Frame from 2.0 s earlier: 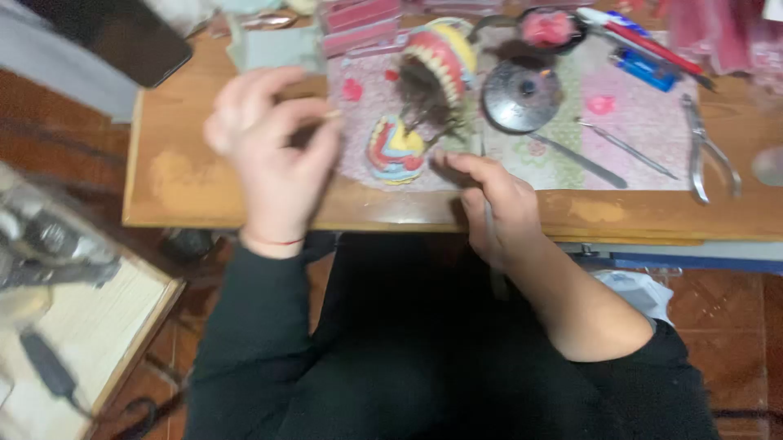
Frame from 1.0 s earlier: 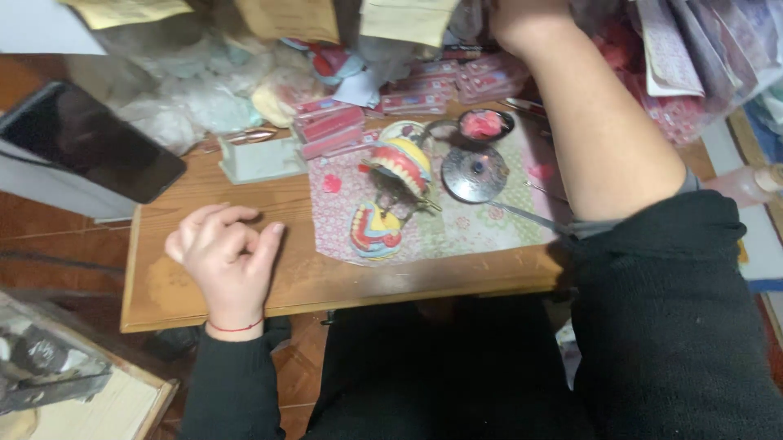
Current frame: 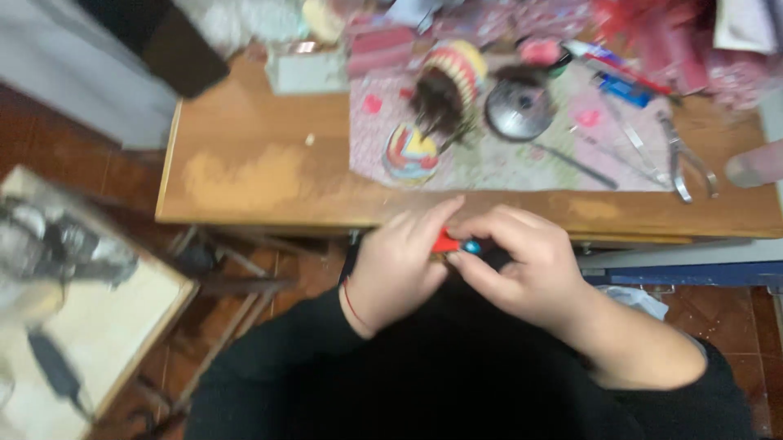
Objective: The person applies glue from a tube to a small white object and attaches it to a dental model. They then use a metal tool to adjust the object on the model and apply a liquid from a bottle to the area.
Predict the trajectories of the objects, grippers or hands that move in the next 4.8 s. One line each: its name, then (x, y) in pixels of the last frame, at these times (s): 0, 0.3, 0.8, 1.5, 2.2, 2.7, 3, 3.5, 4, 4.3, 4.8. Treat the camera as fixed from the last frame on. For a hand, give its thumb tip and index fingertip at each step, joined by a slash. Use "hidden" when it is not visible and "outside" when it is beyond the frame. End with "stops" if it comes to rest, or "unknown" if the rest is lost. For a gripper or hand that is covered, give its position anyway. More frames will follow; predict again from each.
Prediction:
red glue box: (445, 243) (371, 258) (341, 286) (354, 284) (355, 253) (253, 100) stops
black and yellow glue tube: hidden hidden hidden hidden (389, 261) (437, 204) (425, 218) (414, 203) (427, 200) (420, 204) (413, 212)
small translucent glue cap: hidden hidden hidden hidden (421, 264) (427, 189) (410, 209) (380, 180) (353, 153) (337, 138) (337, 138)
left hand: (452, 256)/(451, 207) (388, 260)/(371, 251) (359, 287)/(340, 277) (351, 290)/(345, 276) (362, 267)/(352, 245) (264, 123)/(240, 82) (392, 200)/(397, 177) (385, 168)/(368, 186) (353, 148)/(327, 142) (393, 197)/(397, 190) (394, 213)/(382, 207)
right hand: (461, 254)/(467, 231) (396, 260)/(397, 245) (368, 277)/(358, 271) (374, 291)/(363, 282) (398, 280)/(385, 257) (443, 188)/(415, 204) (421, 202)/(408, 227) (398, 211)/(412, 198) (410, 209)/(419, 187) (411, 209)/(417, 197) (407, 228)/(413, 209)

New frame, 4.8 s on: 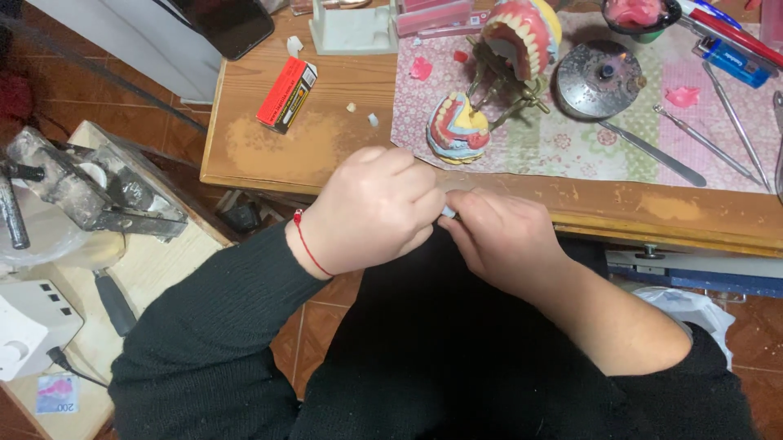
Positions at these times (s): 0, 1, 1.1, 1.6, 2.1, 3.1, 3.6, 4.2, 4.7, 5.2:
black and yellow glue tube: (449, 213) (565, 176) (561, 178) (564, 177) (526, 164) (517, 153) (516, 153) (513, 154) (516, 154) (540, 152)
left hand: (427, 214)/(414, 207) (425, 40)/(420, 37) (425, 42)/(419, 39) (412, 21)/(407, 16) (402, 154)/(398, 135) (439, 159)/(440, 145) stops
right hand: (441, 227)/(449, 207) (546, 175)/(556, 159) (543, 177)/(553, 161) (544, 180)/(559, 157) (511, 175)/(535, 152) (510, 155)/(518, 144) (510, 153)/(517, 144) (508, 153)/(516, 145) (509, 153)/(514, 145) (543, 155)/(548, 140)

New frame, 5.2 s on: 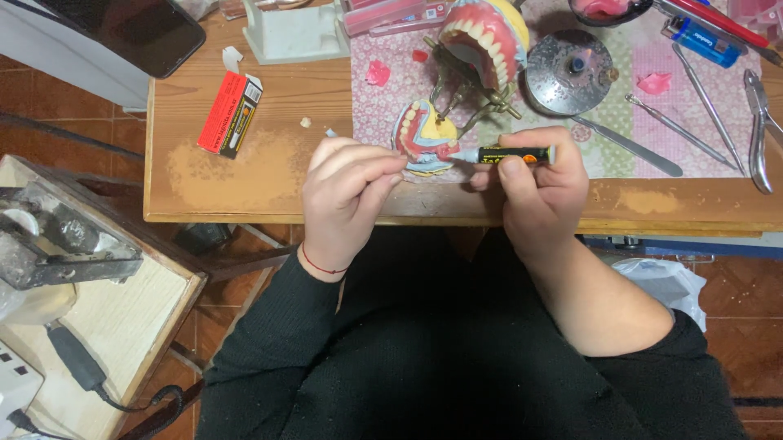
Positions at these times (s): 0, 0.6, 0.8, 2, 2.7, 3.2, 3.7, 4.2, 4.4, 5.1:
black and yellow glue tube: (505, 155) (507, 154) (505, 157) (538, 162) (534, 159) (534, 160) (524, 160) (530, 180) (529, 177) (534, 174)
small bluish-white fragment: hidden (406, 171) (409, 172) (407, 174) (407, 167) (399, 168) (416, 173) (421, 182) (420, 182) (417, 175)
left hand: (402, 173)/(399, 160) (408, 177)/(403, 160) (410, 176)/(406, 161) (405, 183)/(404, 168) (403, 182)/(395, 162) (403, 177)/(394, 165) (420, 186)/(416, 163) (426, 196)/(413, 178) (425, 194)/(414, 178) (417, 181)/(403, 156)
right hand: (509, 159)/(513, 143) (511, 161)/(517, 141) (503, 162)/(505, 143) (543, 165)/(545, 155) (537, 163)/(542, 151) (537, 165)/(541, 154) (534, 164)/(537, 149) (525, 190)/(536, 161) (530, 187)/(541, 160) (532, 184)/(546, 161)

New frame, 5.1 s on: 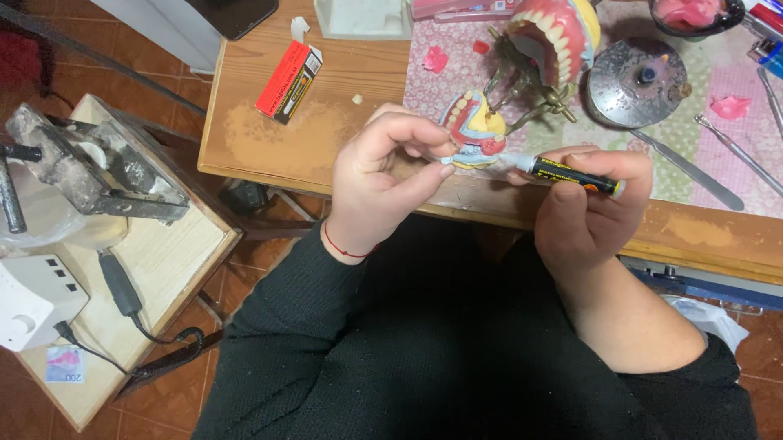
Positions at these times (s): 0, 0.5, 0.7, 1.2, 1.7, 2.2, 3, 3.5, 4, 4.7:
left hand: (446, 167)/(435, 139) (449, 162)/(446, 142) (456, 166)/(445, 144) (456, 160)/(452, 137) (475, 151)/(479, 138) (471, 152)/(479, 135) (465, 143)/(475, 132) (472, 146)/(485, 135) (481, 154)/(481, 134) (473, 152)/(478, 135)
right hand: (563, 183)/(582, 162) (571, 183)/(585, 162) (574, 186)/(588, 164) (585, 186)/(596, 164) (577, 180)/(588, 163) (576, 179)/(589, 157) (581, 177)/(591, 161) (579, 171)/(589, 162) (580, 174)/(589, 162) (582, 179)/(594, 158)

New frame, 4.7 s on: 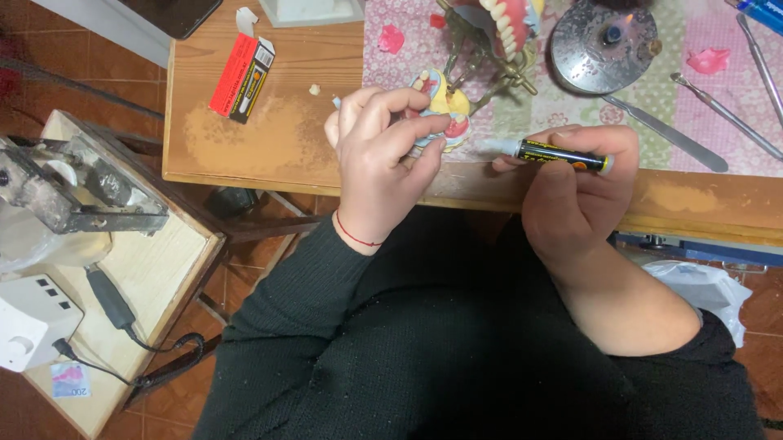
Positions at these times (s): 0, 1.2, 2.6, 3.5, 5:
black and yellow glue tube: (554, 155) (555, 152) (520, 142) (488, 151) (468, 137)
small bluish-white fragment: hidden hidden (431, 149) (439, 165) (432, 133)
left hand: (442, 142)/(444, 124) (423, 135)/(422, 130) (429, 165)/(433, 134) (446, 173)/(433, 150) (426, 154)/(422, 125)
right hand: (554, 165)/(567, 141) (555, 167)/(569, 144) (503, 158)/(519, 129) (455, 160)/(453, 154) (450, 132)/(453, 123)

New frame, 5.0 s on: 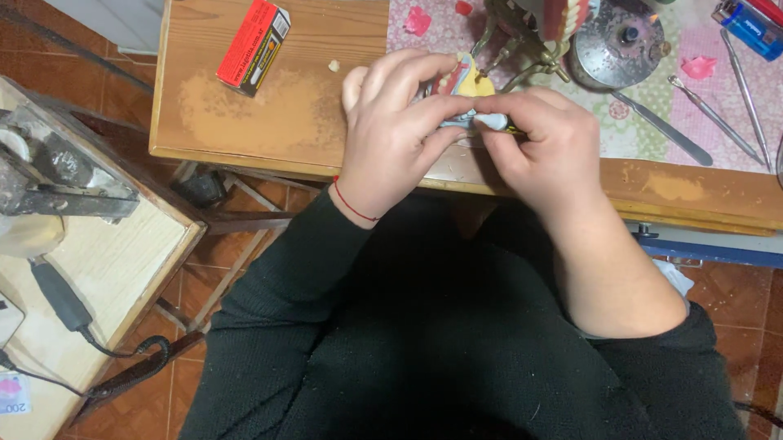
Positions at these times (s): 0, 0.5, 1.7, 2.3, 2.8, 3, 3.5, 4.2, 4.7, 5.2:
black and yellow glue tube: (502, 123) (505, 121) (513, 110) (500, 116) (508, 114) (517, 118) (537, 129) (542, 132) (542, 126) (535, 130)
left hand: (463, 136)/(467, 104) (462, 130)/(463, 104) (461, 126)/(456, 68) (463, 133)/(457, 69) (463, 131)/(460, 68) (465, 132)/(464, 82) (470, 124)/(474, 106) (459, 121)/(472, 103) (473, 121)/(473, 107) (430, 109)/(422, 95)
right hand: (485, 117)/(489, 109) (490, 122)/(490, 111) (476, 122)/(479, 102) (476, 125)/(480, 101) (478, 129)/(480, 98) (482, 132)/(483, 100) (499, 131)/(514, 97) (502, 132)/(514, 101) (510, 134)/(525, 107) (519, 137)/(540, 124)

